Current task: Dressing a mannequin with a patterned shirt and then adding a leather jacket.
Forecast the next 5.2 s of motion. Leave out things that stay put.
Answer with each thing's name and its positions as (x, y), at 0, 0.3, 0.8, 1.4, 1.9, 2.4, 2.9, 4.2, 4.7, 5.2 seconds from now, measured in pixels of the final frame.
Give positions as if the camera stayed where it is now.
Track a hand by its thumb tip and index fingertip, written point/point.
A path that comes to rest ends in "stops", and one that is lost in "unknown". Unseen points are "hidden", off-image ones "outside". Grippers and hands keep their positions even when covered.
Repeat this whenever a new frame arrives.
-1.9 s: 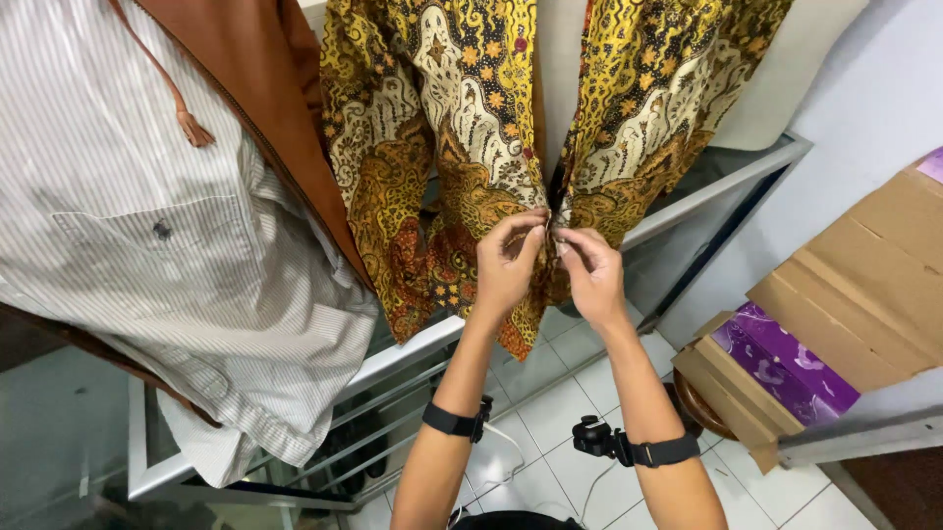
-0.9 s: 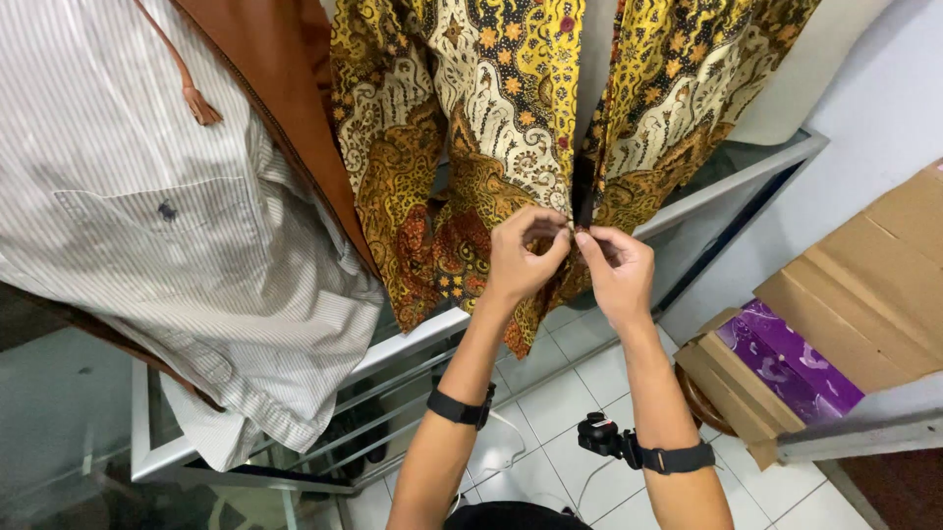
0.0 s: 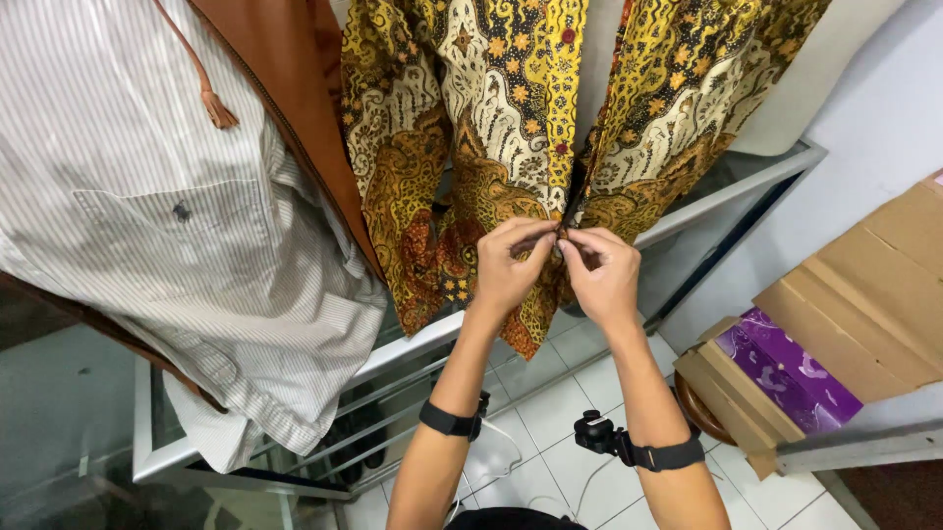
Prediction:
yellow patterned batik shirt: (545, 144) (550, 142) (546, 143) (547, 143) (552, 139) (546, 140) (550, 142) (564, 135) stops
left hand: (550, 237)/(554, 223) (555, 232)/(556, 216) (553, 227)/(550, 218) (552, 226)/(550, 213) (561, 229)/(555, 212) (554, 224)/(552, 217) (561, 235)/(557, 217) (568, 220)/(566, 221) (577, 232)/(568, 207) (583, 173)/(574, 134)
right hand: (564, 243)/(568, 232) (564, 244)/(567, 231) (558, 240)/(563, 231) (560, 238)/(564, 231) (565, 235)/(572, 230) (564, 237)/(564, 230) (568, 234)/(565, 231) (581, 232)/(587, 227) (588, 223)/(583, 218) (581, 240)/(581, 191)

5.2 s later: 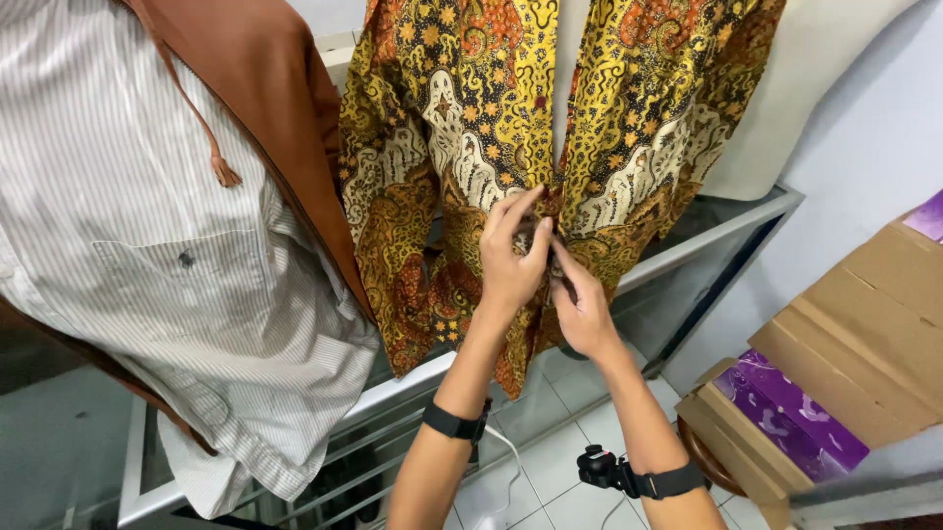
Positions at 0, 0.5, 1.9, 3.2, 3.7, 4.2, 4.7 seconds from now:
yellow patterned batik shirt: (536, 185) (531, 186) (529, 183) (531, 174) (537, 182) (541, 170) (537, 135)
left hand: (549, 223)/(538, 190) (539, 205)/(540, 178) (545, 195)/(545, 183) (539, 185)/(508, 149) (546, 196)/(516, 145) (555, 190)/(532, 136) (563, 102)/(556, 65)
right hand: (555, 283)/(553, 238) (550, 253)/(566, 198) (558, 203)/(561, 191) (552, 200)/(553, 199) (561, 199)/(564, 193) (560, 172)/(582, 151) (577, 98)/(601, 51)

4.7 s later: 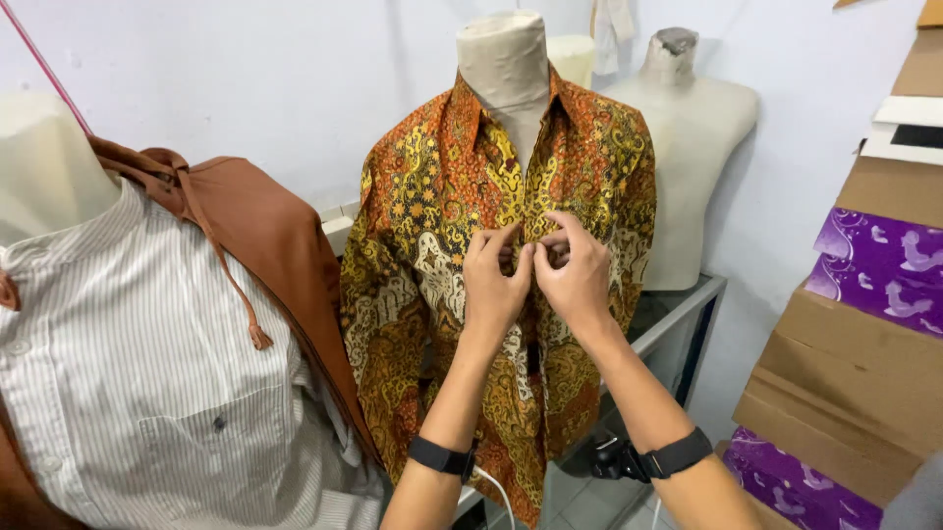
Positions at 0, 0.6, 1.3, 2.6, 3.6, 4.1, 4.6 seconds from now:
left hand: (527, 248)/(518, 225) (485, 267)/(486, 249) (524, 268)/(522, 248) (526, 244)/(524, 237) (528, 243)/(523, 236) (527, 240)/(526, 231) (528, 228)/(524, 231)
right hand: (537, 244)/(547, 213) (496, 267)/(491, 253) (529, 256)/(542, 242) (550, 253)/(542, 237) (545, 238)/(550, 235) (541, 242)/(539, 237) (534, 240)/(537, 236)

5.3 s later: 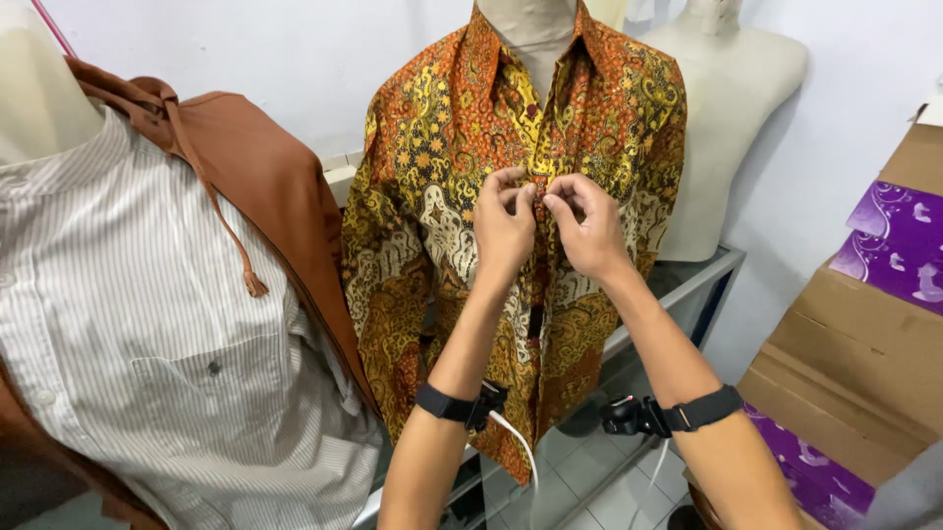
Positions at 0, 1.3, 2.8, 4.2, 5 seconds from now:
left hand: (530, 185)/(521, 176) (530, 143)/(526, 120) (531, 89)/(534, 78) (518, 227)/(495, 189) (504, 380)/(481, 340)
right hand: (549, 198)/(550, 196) (553, 131)/(571, 146) (545, 95)/(539, 88) (558, 244)/(603, 198) (539, 383)/(558, 341)

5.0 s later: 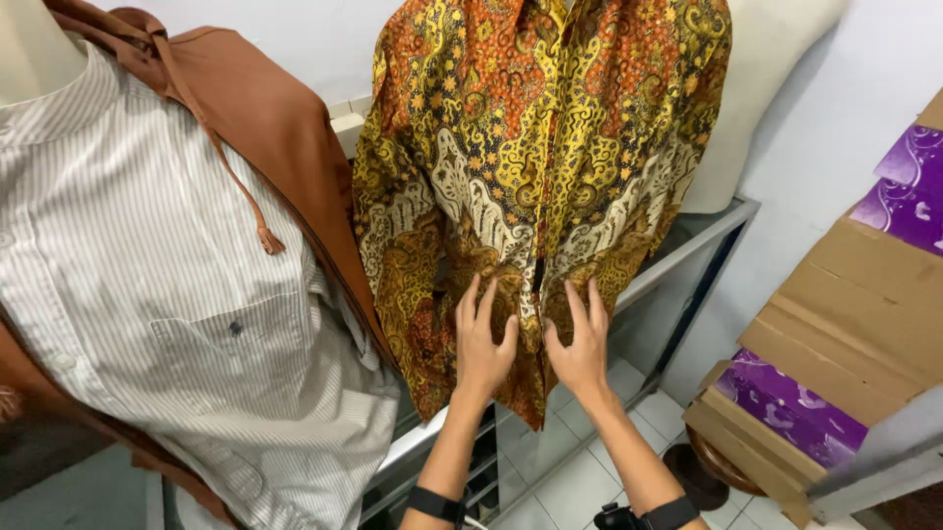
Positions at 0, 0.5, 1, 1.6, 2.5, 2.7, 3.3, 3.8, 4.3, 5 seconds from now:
left hand: (513, 318)/(491, 278) (459, 461)/(433, 427) outside outside outside outside unknown
right hand: (547, 323)/(568, 281) (502, 434)/(501, 389) outside outside outside outside outside unknown

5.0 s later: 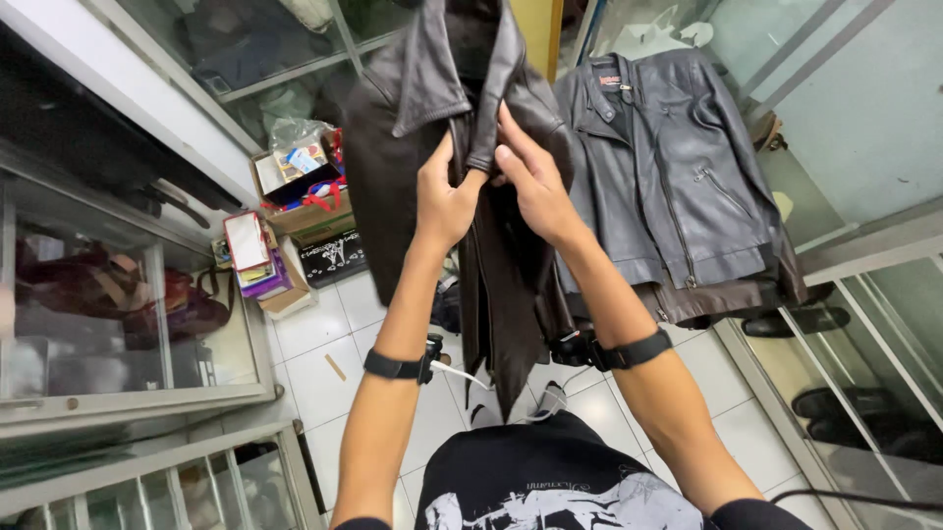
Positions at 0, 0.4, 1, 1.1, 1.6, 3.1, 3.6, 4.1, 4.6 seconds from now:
dark brown leather jacket: (471, 191) (488, 187) (429, 144) stops
gray leather jacket: (663, 169) (663, 169) (663, 169) (663, 169) (663, 169) (565, 109) (564, 99) (568, 103) (571, 103)
left hand: (487, 157)/(479, 122) (494, 218)/(461, 180) (491, 219)/(471, 193) (504, 192)/(488, 167) (539, 187)/(526, 166) (579, 155)/(577, 135) (572, 148)/(566, 147) (564, 159)/(555, 147) (562, 164)/(556, 153)
right hand: (504, 150)/(502, 104) (494, 192)/(506, 171) (521, 219)/(528, 204) (540, 192)/(549, 178) (569, 174)/(581, 157) (599, 168)/(610, 139) (590, 158)/(593, 137) (578, 162)/(595, 136) (570, 159)/(576, 152)

